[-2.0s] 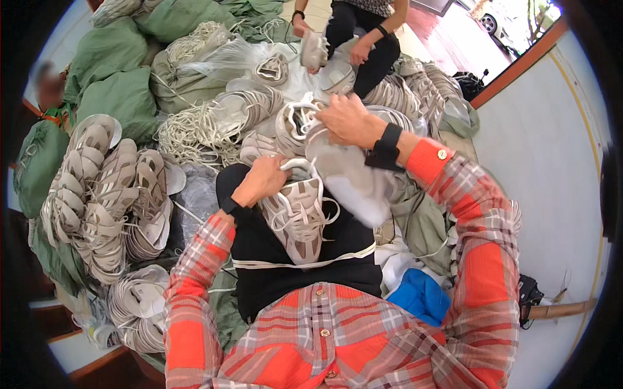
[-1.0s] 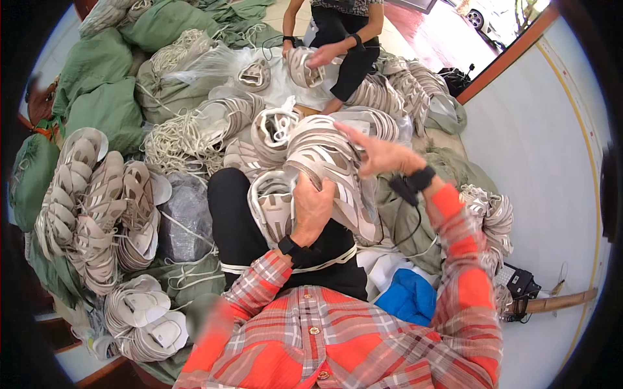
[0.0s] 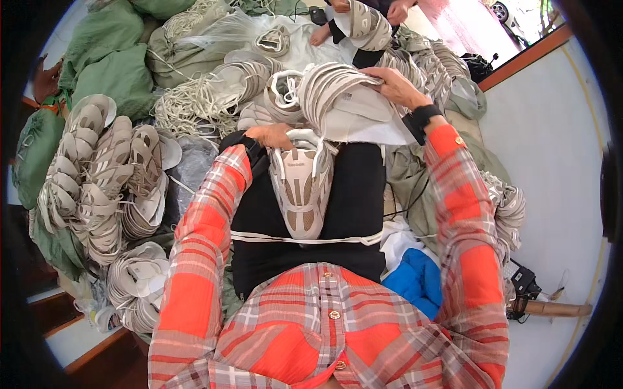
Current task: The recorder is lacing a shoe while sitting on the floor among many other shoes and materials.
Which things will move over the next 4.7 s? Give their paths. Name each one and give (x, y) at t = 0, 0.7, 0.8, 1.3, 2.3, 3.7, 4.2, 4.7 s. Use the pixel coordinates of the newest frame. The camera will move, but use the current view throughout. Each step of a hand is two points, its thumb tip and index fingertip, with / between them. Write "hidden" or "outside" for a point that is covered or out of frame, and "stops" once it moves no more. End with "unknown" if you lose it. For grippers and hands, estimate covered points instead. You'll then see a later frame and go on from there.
flat cream shoelace: (306, 241) (306, 241) (306, 241) (323, 242) (257, 213) (339, 227) (315, 236) (311, 239)
left hand: (286, 157)/(302, 144) (298, 161)/(295, 148) (299, 152)/(295, 146) (303, 202)/(305, 198) (44, 199)/(42, 190) (207, 256)/(205, 255) (277, 213)/(280, 207) (301, 208)/(296, 197)
right hand: (375, 85)/(361, 71) (336, 144)/(329, 142) (343, 119)/(337, 112) (349, 244)/(348, 238) (390, 216)/(389, 220) (420, 201)/(417, 194) (349, 198)/(346, 196) (320, 202)/(321, 203)

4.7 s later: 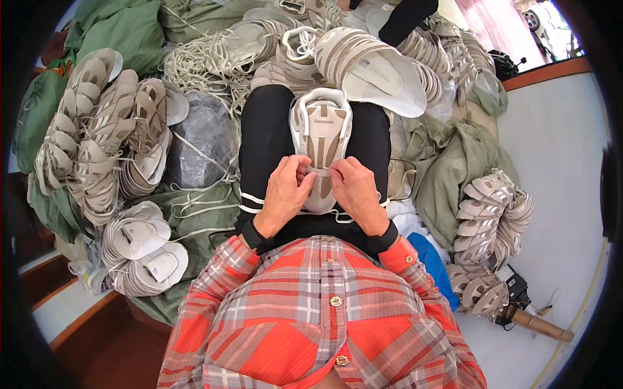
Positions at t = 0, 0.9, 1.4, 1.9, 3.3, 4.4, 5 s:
flat cream shoelace: (326, 211) (333, 213) (332, 213) (327, 212) (323, 167) (350, 152) (323, 189)
left hand: (313, 175)/(308, 163) (312, 178)/(311, 166) (315, 174)/(311, 166) (311, 171)/(310, 164) (139, 160)/(146, 150) (262, 167)/(263, 169) (329, 154)/(332, 152)
right hand: (334, 171)/(336, 172) (334, 172)/(330, 166) (333, 172)/(332, 163) (337, 176)/(343, 159) (438, 179)/(430, 172) (460, 112)/(447, 107) (341, 152)/(336, 145)

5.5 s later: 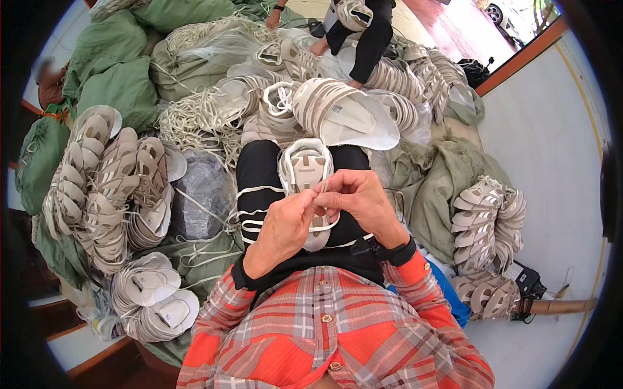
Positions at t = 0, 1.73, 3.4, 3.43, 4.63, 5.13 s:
flat cream shoelace: (313, 229) (302, 218) (317, 211) (316, 210) (313, 208) (304, 206)
left hand: (318, 202)/(320, 198) (174, 228)/(178, 236) (311, 187)/(314, 179) (308, 176)/(311, 167) (266, 191)/(268, 193) (109, 175)/(114, 162)
right hand: (321, 195)/(318, 193) (569, 212)/(567, 199) (337, 214)/(334, 210) (341, 215)/(339, 211) (343, 211)/(342, 205) (349, 237)/(353, 239)

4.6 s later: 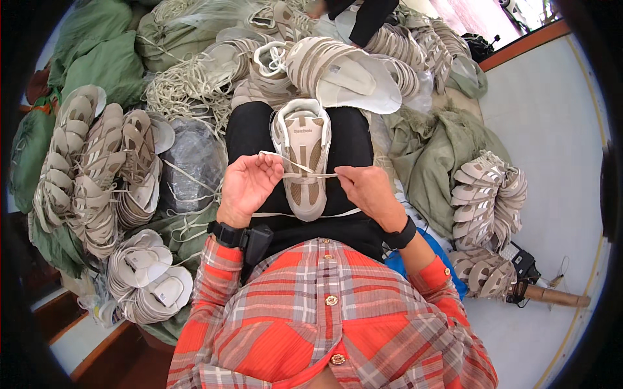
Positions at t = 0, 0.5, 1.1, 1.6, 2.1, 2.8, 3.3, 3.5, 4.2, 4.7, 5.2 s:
beige and brown Reebok shoe upper: (304, 159) (304, 159) (304, 159) (304, 159) (304, 159) (301, 155) (303, 159) (302, 156) (304, 154) (303, 139) (307, 157)
flat cream shoelace: (308, 174) (298, 173) (283, 175) (231, 196) (255, 202) (293, 178) (294, 181) (292, 178) (296, 191) (295, 169) (290, 187)
left hand: (255, 157)/(258, 159) (92, 156)/(97, 141) (238, 161)/(239, 155) (199, 211)/(202, 221) (134, 246)/(134, 247) (285, 180)/(285, 181) (289, 182)/(283, 181) (290, 182)/(282, 181) (293, 191)/(288, 187) (289, 169)/(294, 178) (205, 185)/(207, 174)
right hand: (339, 178)/(339, 171) (346, 207)/(351, 209) (280, 138)/(282, 147) (263, 180)/(285, 179) (364, 161)/(373, 165) (301, 167)/(300, 170) (301, 179)/(298, 173) (299, 178)/(293, 172) (299, 178)/(305, 185) (294, 170)/(302, 178) (365, 77)/(361, 85)

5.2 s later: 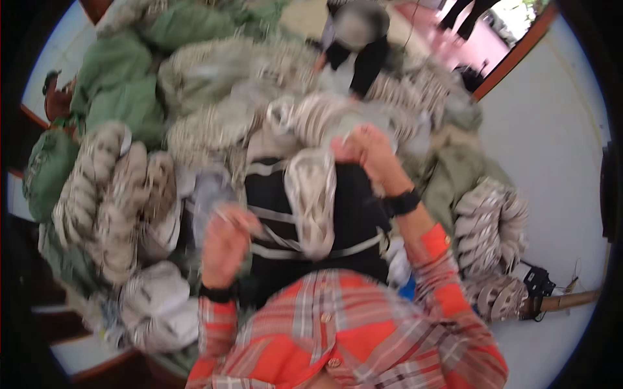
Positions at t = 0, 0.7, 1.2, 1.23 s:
flat cream shoelace: (297, 229) (317, 218) (337, 224) (330, 226)
left hand: (228, 226)/(229, 218) (263, 228)/(264, 217) (297, 220)/(303, 208) (299, 217)/(307, 206)
right hand: (351, 134)/(350, 140) (514, 155)/(510, 155) (560, 168)/(562, 159) (560, 173)/(562, 164)

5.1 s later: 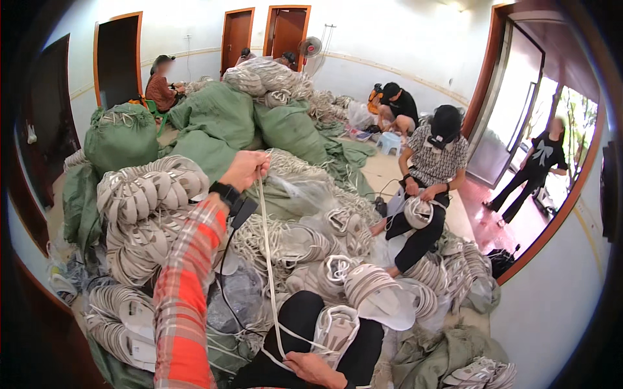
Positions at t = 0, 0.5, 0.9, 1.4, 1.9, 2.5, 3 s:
flat cream shoelace: (274, 311) (281, 301) (263, 310) (272, 286) (276, 297) (304, 337) (287, 330)
left hand: (267, 156)/(271, 158) (275, 133)/(277, 138) (267, 134)/(265, 145) (262, 132)/(260, 137) (278, 131)/(275, 132) (307, 260)/(305, 265) (290, 261)/(288, 265)
right hand: (285, 364)/(290, 362) (288, 360)/(287, 340) (283, 362)/(283, 337) (276, 360)/(276, 337) (284, 359)/(286, 333) (264, 377)/(261, 370) (296, 359)/(295, 352)

